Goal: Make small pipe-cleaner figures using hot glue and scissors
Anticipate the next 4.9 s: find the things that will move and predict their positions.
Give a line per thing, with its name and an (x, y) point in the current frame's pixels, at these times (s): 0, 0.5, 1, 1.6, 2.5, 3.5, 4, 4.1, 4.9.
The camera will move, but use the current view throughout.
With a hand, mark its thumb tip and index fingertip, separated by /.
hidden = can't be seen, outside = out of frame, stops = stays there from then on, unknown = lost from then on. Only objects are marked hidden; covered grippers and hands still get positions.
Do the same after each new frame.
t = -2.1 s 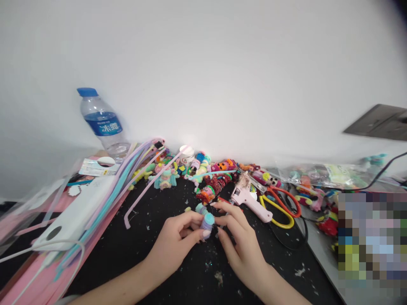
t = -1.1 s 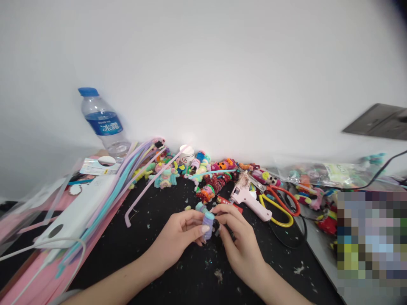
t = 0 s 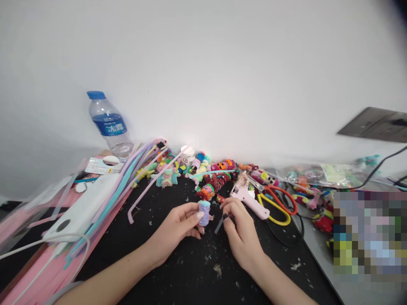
purple pipe-cleaner coil with blue top: (204, 213) (201, 209) (213, 219) (221, 222) (180, 192) (189, 184) (188, 184) (189, 184) (202, 192)
mint-green pipe-cleaner piece: (201, 205) (201, 205) (201, 205) (201, 205) (199, 206) (201, 188) (201, 188) (201, 188) (215, 176)
left hand: (204, 213)/(209, 212) (205, 221)/(198, 208) (204, 229)/(210, 222) (203, 219)/(207, 214) (185, 194)/(176, 186) (198, 185)/(193, 184) (198, 186)/(192, 184) (199, 187)/(193, 186) (206, 193)/(209, 197)
right hand: (227, 216)/(224, 219) (225, 217)/(216, 205) (213, 232)/(212, 207) (216, 229)/(218, 215) (208, 215)/(202, 204) (207, 182)/(209, 192) (223, 172)/(213, 162) (211, 187)/(203, 174) (217, 180)/(211, 171)

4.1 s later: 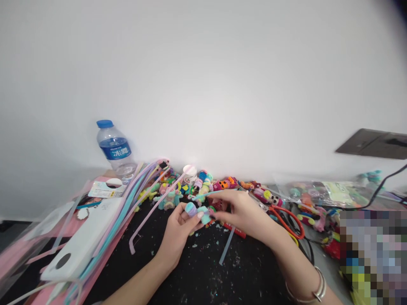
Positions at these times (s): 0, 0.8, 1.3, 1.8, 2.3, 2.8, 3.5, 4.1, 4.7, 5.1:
purple pipe-cleaner coil with blue top: (191, 210) (205, 218) (207, 221) (210, 226) (213, 230) (212, 228) (211, 229) (212, 231) (201, 220) (196, 228)
mint-green pipe-cleaner piece: (204, 215) (218, 202) (220, 207) (216, 213) (217, 216) (217, 214) (216, 216) (215, 221) (223, 210) (214, 229)
left hand: (202, 213)/(196, 211) (209, 221)/(213, 224) (213, 225)/(213, 228) (216, 230)/(215, 235) (218, 235)/(217, 237) (217, 233)/(216, 238) (217, 233)/(216, 239) (218, 235)/(217, 240) (209, 223)/(207, 223) (214, 232)/(210, 229)
right hand: (214, 213)/(206, 199) (220, 206)/(213, 196) (219, 202)/(217, 203) (215, 207)/(221, 208) (215, 202)/(227, 214) (217, 201)/(221, 210) (218, 210)/(215, 209) (217, 216)/(217, 217) (224, 207)/(221, 205) (213, 225)/(212, 223)

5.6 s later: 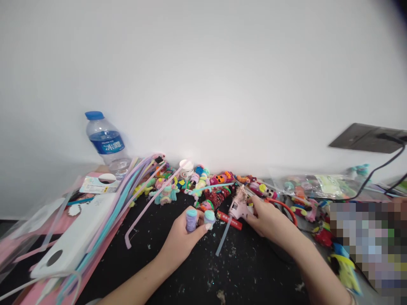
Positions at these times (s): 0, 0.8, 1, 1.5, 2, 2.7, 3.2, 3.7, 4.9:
purple pipe-cleaner coil with blue top: (191, 221) (197, 231) (197, 232) (194, 226) (186, 218) (206, 244) (200, 226) (209, 225) (206, 219)
mint-green pipe-cleaner piece: (209, 219) (210, 221) (210, 221) (210, 224) (203, 210) (224, 247) (236, 222) (239, 218) hidden
pale pink hot glue gun: (240, 205) (249, 221) (239, 232) (242, 227) (257, 214) (242, 224) (260, 206) (256, 204) (250, 221)
left hand: (209, 224)/(206, 223) (207, 228)/(205, 232) (204, 231)/(202, 236) (211, 230)/(207, 230) (196, 211)/(201, 213) (224, 255)/(219, 254) (204, 218)/(210, 227) (206, 217)/(206, 221) (207, 225)/(210, 218)
right hand: (251, 214)/(250, 208) (247, 228)/(244, 225) (235, 245)/(236, 245) (239, 240)/(237, 244) (251, 222)/(246, 228) (225, 242)/(224, 234) (241, 215)/(242, 210) (244, 213)/(243, 211) (240, 228)/(241, 232)

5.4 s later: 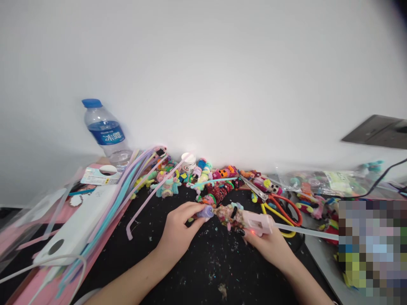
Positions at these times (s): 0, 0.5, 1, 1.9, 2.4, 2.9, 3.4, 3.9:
purple pipe-cleaner coil with blue top: (206, 212) (207, 214) (206, 214) (203, 210) (205, 211) (203, 208) (195, 201) (202, 210)
pale pink hot glue gun: (249, 221) (248, 221) (247, 220) (251, 215) (259, 210) (265, 207) (265, 208) (252, 221)
left hand: (205, 216)/(209, 209) (203, 216)/(210, 212) (202, 216)/(209, 211) (200, 212)/(205, 206) (201, 211)/(207, 200) (203, 211)/(201, 200) (191, 197)/(192, 195) (202, 213)/(204, 202)
right hand: (241, 229)/(240, 232) (240, 228)/(241, 234) (241, 227)/(246, 236) (242, 222)/(248, 233) (247, 214)/(251, 225) (251, 212)/(254, 220) (251, 213)/(253, 219) (243, 228)/(242, 226)

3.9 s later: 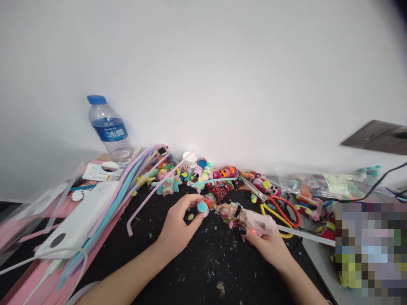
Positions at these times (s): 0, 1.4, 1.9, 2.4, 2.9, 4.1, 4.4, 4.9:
purple pipe-cleaner coil with blue top: (202, 208) (203, 214) (201, 208) (199, 204) (202, 208) (205, 213) stops
mint-green pipe-cleaner piece: (236, 207) (236, 207) (236, 207) (236, 207) (236, 207) (217, 180) (218, 188) (219, 184)
pale pink hot glue gun: (251, 221) (245, 219) (250, 216) (256, 187) (248, 189) (257, 204) stops
left hand: (202, 212)/(205, 201) (203, 217)/(209, 202) (203, 211)/(200, 195) (199, 199)/(194, 186) (204, 205)/(199, 192) (209, 211)/(205, 198) (210, 214)/(206, 198) (208, 209)/(205, 199)
right hand: (242, 227)/(241, 226) (238, 229)/(237, 231) (242, 223)/(239, 223) (258, 197)/(261, 186) (247, 208)/(243, 205) (228, 188)/(216, 177) (222, 192)/(216, 179) (225, 187)/(215, 180)

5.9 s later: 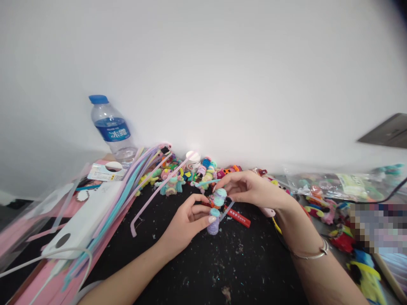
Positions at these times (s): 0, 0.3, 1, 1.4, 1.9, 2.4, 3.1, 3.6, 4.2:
purple pipe-cleaner coil with blue top: (214, 223) (214, 224) (213, 226) (213, 227) (213, 223) (214, 228) (214, 231) (210, 217) (199, 199)
mint-green pipe-cleaner piece: (219, 197) (219, 201) (217, 206) (217, 208) (216, 202) (216, 207) (217, 211) (210, 198) (196, 186)
left hand: (217, 218)/(209, 204) (217, 218)/(208, 206) (216, 218)/(208, 203) (216, 218)/(206, 201) (218, 221)/(209, 198) (218, 225)/(209, 199) (219, 227)/(211, 199) (210, 209)/(210, 192) (196, 196)/(197, 190)
right hand: (227, 200)/(216, 191) (226, 204)/(216, 195) (226, 208)/(213, 199) (223, 208)/(212, 203) (225, 205)/(213, 196) (219, 206)/(215, 203) (220, 212)/(214, 206) (219, 187)/(209, 181) (229, 191)/(233, 197)

